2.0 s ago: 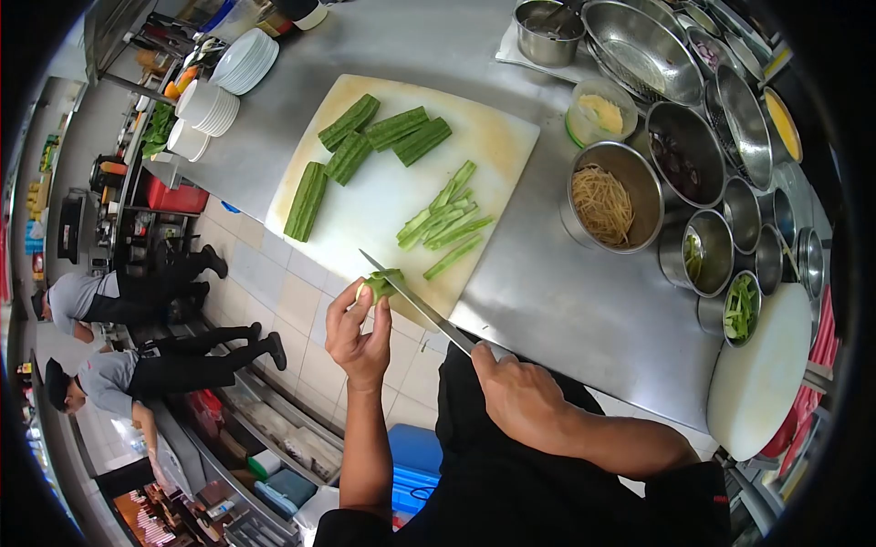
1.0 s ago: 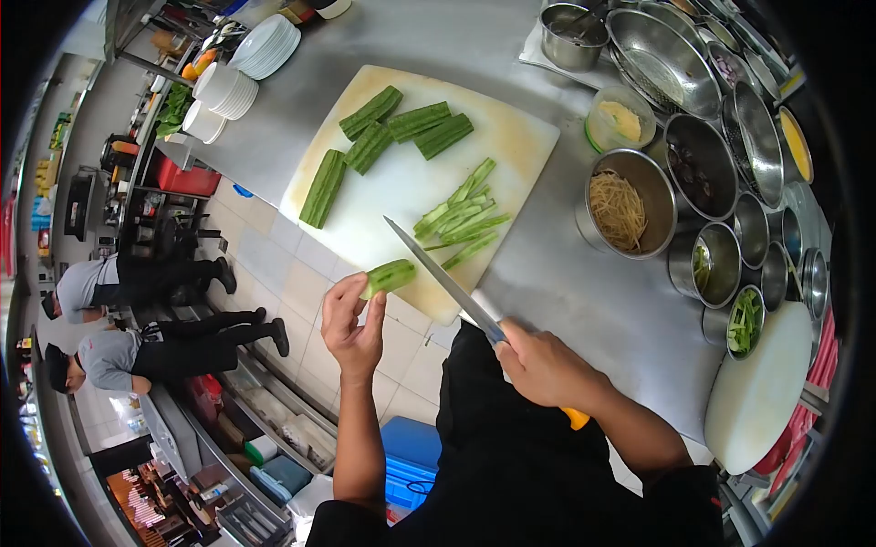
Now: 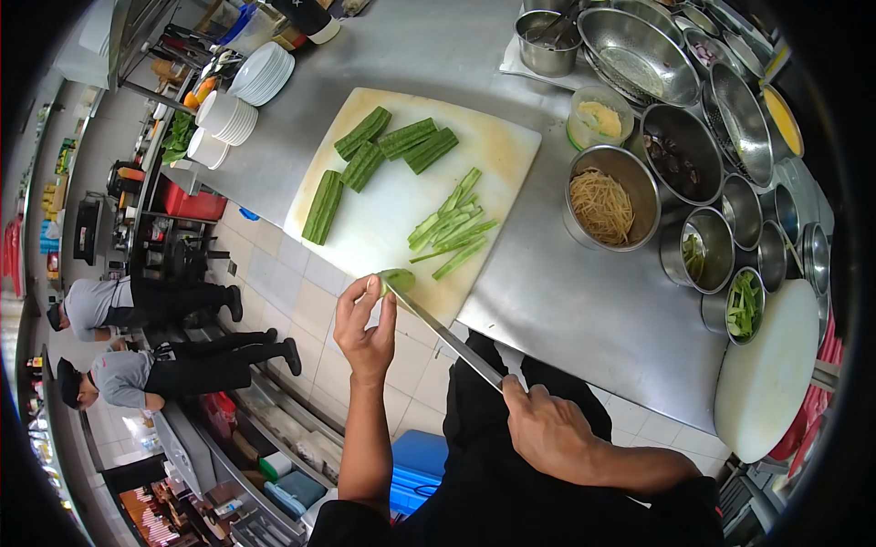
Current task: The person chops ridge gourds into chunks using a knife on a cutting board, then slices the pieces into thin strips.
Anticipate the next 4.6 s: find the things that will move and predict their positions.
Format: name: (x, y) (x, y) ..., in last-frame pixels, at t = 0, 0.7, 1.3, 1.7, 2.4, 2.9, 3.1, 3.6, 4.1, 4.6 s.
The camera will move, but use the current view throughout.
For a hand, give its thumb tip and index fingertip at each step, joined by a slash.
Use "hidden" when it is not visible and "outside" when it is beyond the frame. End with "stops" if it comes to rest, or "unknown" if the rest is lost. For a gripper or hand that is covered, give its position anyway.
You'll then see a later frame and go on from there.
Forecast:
kitchen knife with orange handle: (485, 369) (473, 361) (473, 345) (484, 366) (475, 364) (468, 355) (467, 352) (462, 339) (486, 320) (477, 338)
right hand: (518, 412)/(516, 380) (507, 409)/(507, 378) (504, 389)/(504, 361) (516, 411)/(516, 379) (507, 410)/(507, 379) (499, 401)/(499, 369) (497, 398)/(497, 365) (489, 383)/(489, 350) (504, 356)/(509, 346) (507, 381)/(508, 354)

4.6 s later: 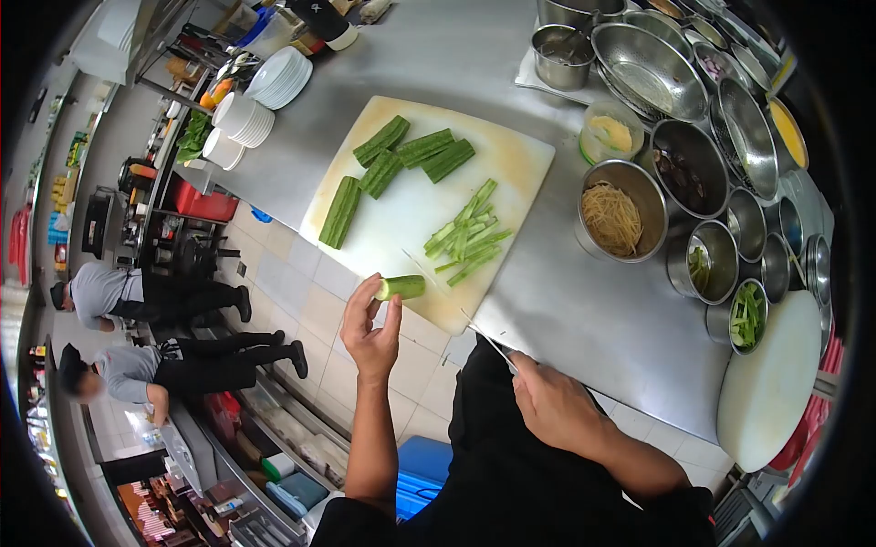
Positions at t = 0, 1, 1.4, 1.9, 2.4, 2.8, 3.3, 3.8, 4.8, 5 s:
kitchen knife with orange handle: (490, 343) (477, 366) (476, 368) (471, 367) (468, 358) (466, 351) (465, 341) (468, 339) (482, 366) (491, 358)
peeled ridge gourd piece: (401, 287) (402, 287) (401, 288) (404, 287) (405, 286) (405, 285) (404, 285) (401, 287) (306, 370) (334, 340)
left hand: (395, 298)/(377, 280) (396, 302)/(385, 285) (394, 302)/(385, 285) (392, 301)/(385, 286) (394, 301)/(389, 285) (399, 300)/(389, 283) (400, 300)/(391, 282) (397, 303)/(385, 284) (283, 378)/(262, 343) (313, 351)/(296, 321)
right hand: (518, 385)/(520, 359) (513, 424)/(510, 374) (513, 426)/(508, 377) (506, 421)/(501, 379) (500, 407)/(497, 370) (493, 398)/(495, 370) (489, 384)/(493, 359) (490, 374)/(495, 366) (503, 390)/(516, 392) (509, 383)/(515, 369)

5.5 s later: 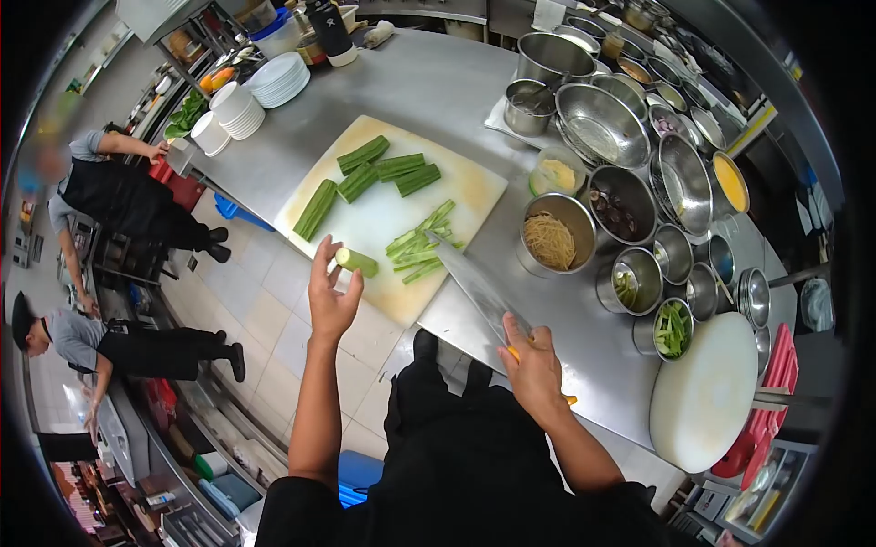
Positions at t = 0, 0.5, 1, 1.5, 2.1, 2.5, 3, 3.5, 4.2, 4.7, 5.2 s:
kitchen knife with orange handle: (495, 315) (511, 320) (525, 313) (472, 329) (447, 348) (453, 363) (444, 364) (441, 361) (436, 353) (466, 329) (466, 346)
peeled ridge gourd piece: (357, 263) (364, 262) (364, 262) (359, 262) (356, 296) (372, 294) (370, 299) (370, 299) (371, 299) (344, 297) (369, 275)
left hand: (361, 273)/(333, 237) (454, 247)/(398, 206) (413, 208)/(410, 197) (374, 279)/(345, 238) (371, 301)/(353, 281) (380, 301)/(367, 276) (383, 303)/(369, 284) (383, 302)/(369, 283) (384, 304)/(369, 284) (345, 303)/(330, 285) (372, 280)/(361, 264)
right hand: (502, 354)/(508, 317) (517, 365)/(525, 327) (538, 367)/(548, 330) (498, 367)/(498, 348) (466, 378)/(467, 362) (467, 395)/(469, 370) (470, 407)/(468, 378) (466, 404)/(466, 376) (454, 393)/(457, 372) (485, 371)/(487, 352) (482, 376)/(485, 358)

